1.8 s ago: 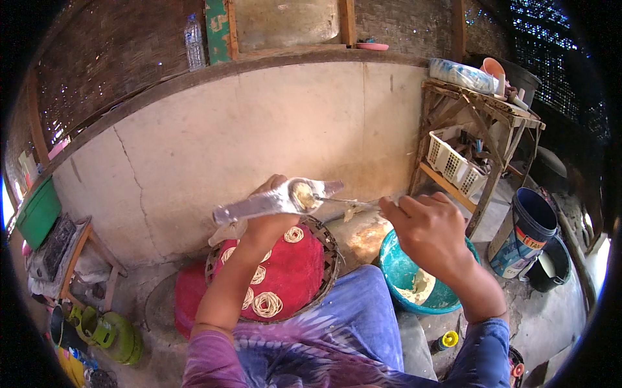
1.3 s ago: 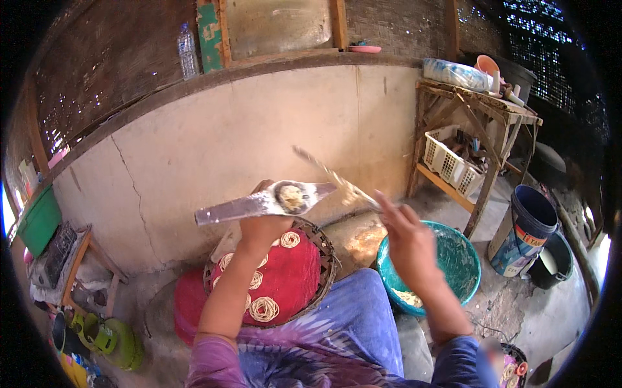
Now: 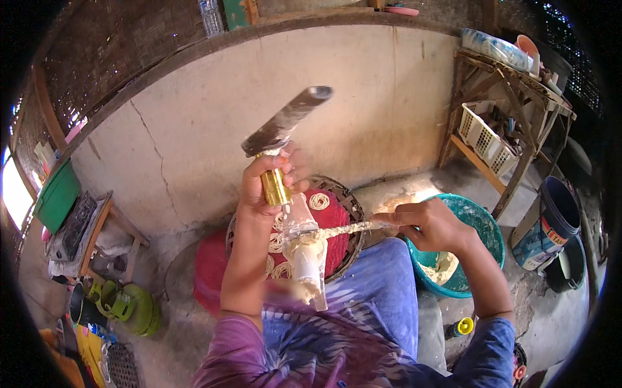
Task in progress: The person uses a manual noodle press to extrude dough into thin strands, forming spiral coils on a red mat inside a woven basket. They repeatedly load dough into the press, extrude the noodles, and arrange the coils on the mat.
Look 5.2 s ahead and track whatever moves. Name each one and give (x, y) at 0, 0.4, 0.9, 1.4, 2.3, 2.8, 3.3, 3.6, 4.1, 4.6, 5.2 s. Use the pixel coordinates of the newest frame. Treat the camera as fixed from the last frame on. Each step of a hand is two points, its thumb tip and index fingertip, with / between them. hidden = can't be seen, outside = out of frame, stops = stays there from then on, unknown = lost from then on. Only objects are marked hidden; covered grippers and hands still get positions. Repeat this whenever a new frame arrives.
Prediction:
metal noodle press body with brass barrel: (272, 150) (217, 160) (228, 203) (221, 199) (303, 263) (332, 286) (331, 242) (334, 233) (324, 226) (334, 238) (323, 231)
noodle press plunger with pale handle: (305, 250) (297, 229) (306, 189) (306, 206) (379, 245) (358, 259) (357, 207) (343, 206) (327, 203) (342, 219) (320, 208)
dough-covered knife: (355, 228) (357, 237) (338, 228) (440, 262) (450, 279) stops
left hand: (275, 159)/(279, 157) (224, 157)/(228, 161) (238, 188)/(239, 186) (229, 185)/(232, 186) (327, 271)/(323, 247) (347, 306)/(351, 282) (264, 158)/(304, 147) (266, 183)/(286, 172) (246, 177)/(264, 169) (262, 187)/(274, 186) (234, 194)/(242, 193)
right hand: (406, 228)/(377, 217) (394, 252)/(378, 232) (361, 253)/(355, 235) (449, 266)/(450, 265) (380, 269)/(386, 219) (383, 285)/(367, 266) (402, 223)/(367, 263) (366, 212)/(364, 240) (358, 214)/(364, 236) (375, 213)/(364, 243) (339, 242)/(331, 250)

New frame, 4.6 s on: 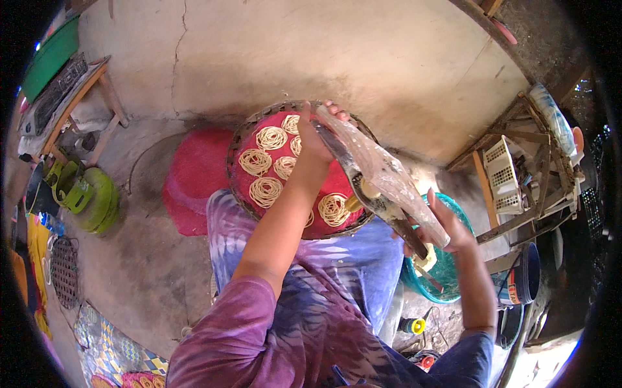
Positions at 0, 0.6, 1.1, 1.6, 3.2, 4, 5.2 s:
metal noodle press body with brass barrel: (369, 194) (353, 179) (344, 162) (341, 151) (370, 160) (382, 175) (245, 240)
noodle press plunger with pale handle: (387, 178) (361, 154) (356, 141) (353, 132) (379, 144) (391, 158) (294, 270)
left hand: (306, 101)/(324, 106) (266, 95)/(281, 97) (273, 84)/(298, 86) (270, 74)/(293, 77) (307, 88)/(329, 90) (320, 94)/(338, 100) (199, 161)/(242, 252)
right hand: (427, 191)/(393, 212) (361, 197)/(343, 200) (387, 150)/(373, 177) (386, 146)/(378, 175) (412, 156)/(401, 185) (427, 170)/(413, 199) (368, 191)/(358, 183)

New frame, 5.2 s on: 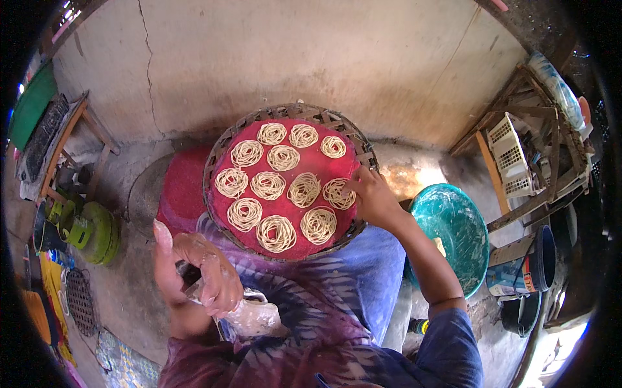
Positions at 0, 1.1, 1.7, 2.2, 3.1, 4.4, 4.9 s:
metal noodle press body with brass barrel: (199, 289) (205, 270) (286, 195) (339, 147) (353, 149) (383, 262) (346, 319)
noodle press plunger with pale handle: (253, 315) (254, 311) (286, 195) (344, 128) (361, 130) (414, 267) (360, 350)
left hand: (143, 216)/(199, 300) (158, 219)/(203, 286) (118, 87)/(157, 112) (264, 80)/(282, 82) (284, 76)/(306, 76) (251, 192)/(243, 172) (238, 252)/(230, 244)
right hand: (358, 197)/(346, 189) (339, 224)/(321, 223) (368, 206)/(329, 200) (370, 128)/(370, 159) (391, 135)/(388, 167) (448, 296)/(425, 285) (431, 265)/(431, 258)

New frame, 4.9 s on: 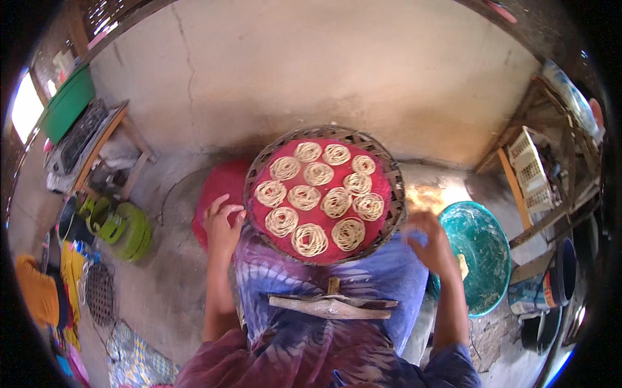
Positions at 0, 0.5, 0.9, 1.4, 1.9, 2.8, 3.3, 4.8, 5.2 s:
round woven bamboo tray: (324, 195) (331, 199) (336, 205) (309, 200) (315, 197) (375, 222) (426, 245) (370, 380) (380, 387)
round red mat with noodle coils: (321, 200) (328, 204) (335, 209) (309, 199) (313, 197) (379, 228) (426, 249) (368, 379) (380, 387)
left hand: (241, 215)/(237, 208) (257, 234)/(252, 228) (270, 240)/(263, 234) (271, 244)/(262, 240) (267, 227)/(256, 222) (329, 294)/(309, 278) (347, 282)/(350, 259) (252, 133)/(257, 136) (271, 201)/(278, 200)
right hand: (410, 239)/(409, 231) (393, 170)/(395, 171) (406, 172)/(408, 173) (401, 182)/(403, 181) (420, 186)/(420, 187) (484, 224)/(486, 223) (531, 286)/(522, 285) outside (369, 292)/(375, 296)

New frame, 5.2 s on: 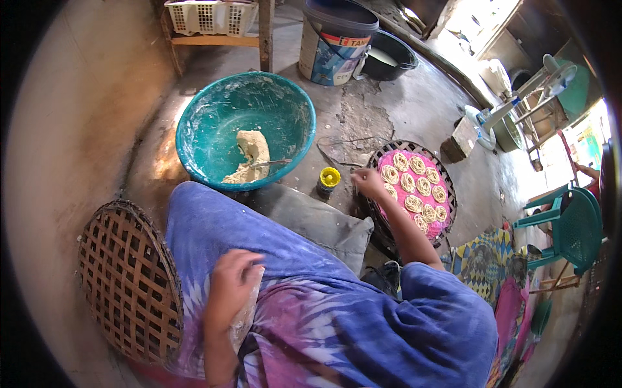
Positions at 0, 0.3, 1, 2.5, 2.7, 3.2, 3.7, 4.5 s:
yellow plastic spacer cup: (329, 178) (337, 168) (418, 134) (438, 205) stops
green plastic spacer cup: hidden (335, 177) (417, 127) (450, 111) stops
blue plastic spacer cup: hidden (334, 177) (412, 132) (464, 126) stops
blue plastic spacer cup: hidden (333, 176) (409, 139) (481, 159) stops
left hand: (259, 269)/(257, 259) (333, 250)/(331, 241) (113, 241)/(97, 234) (137, 235)/(120, 233) (144, 232)/(126, 229) (170, 212)/(148, 216) (161, 232)/(141, 228) (296, 248)/(276, 249)
right hand: (352, 177)/(354, 173) (340, 170)/(340, 171) (414, 142)/(414, 143) (440, 202)/(441, 198) (454, 175)/(454, 175) (334, 138)/(329, 138) (304, 137)/(296, 128) (455, 176)/(452, 174)

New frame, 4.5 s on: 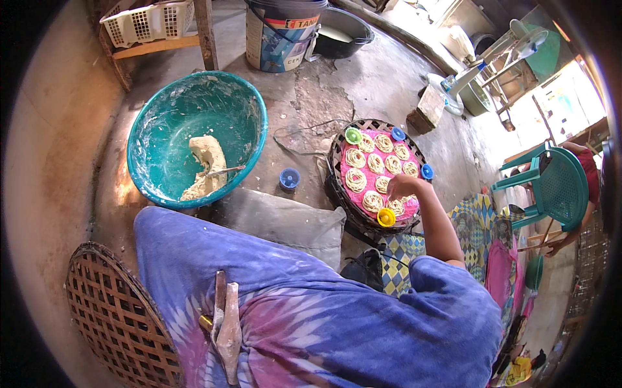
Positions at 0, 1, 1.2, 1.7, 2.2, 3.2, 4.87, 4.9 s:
left hand: (202, 318)/(192, 314) outside outside outside outside outside outside outside
right hand: (391, 199)/(388, 195) (156, 276)/(165, 273) (158, 296)/(173, 294) (169, 249)/(179, 245) (164, 243)/(174, 239) (173, 221)/(180, 220) (242, 315)/(213, 304) (242, 315)/(213, 305)

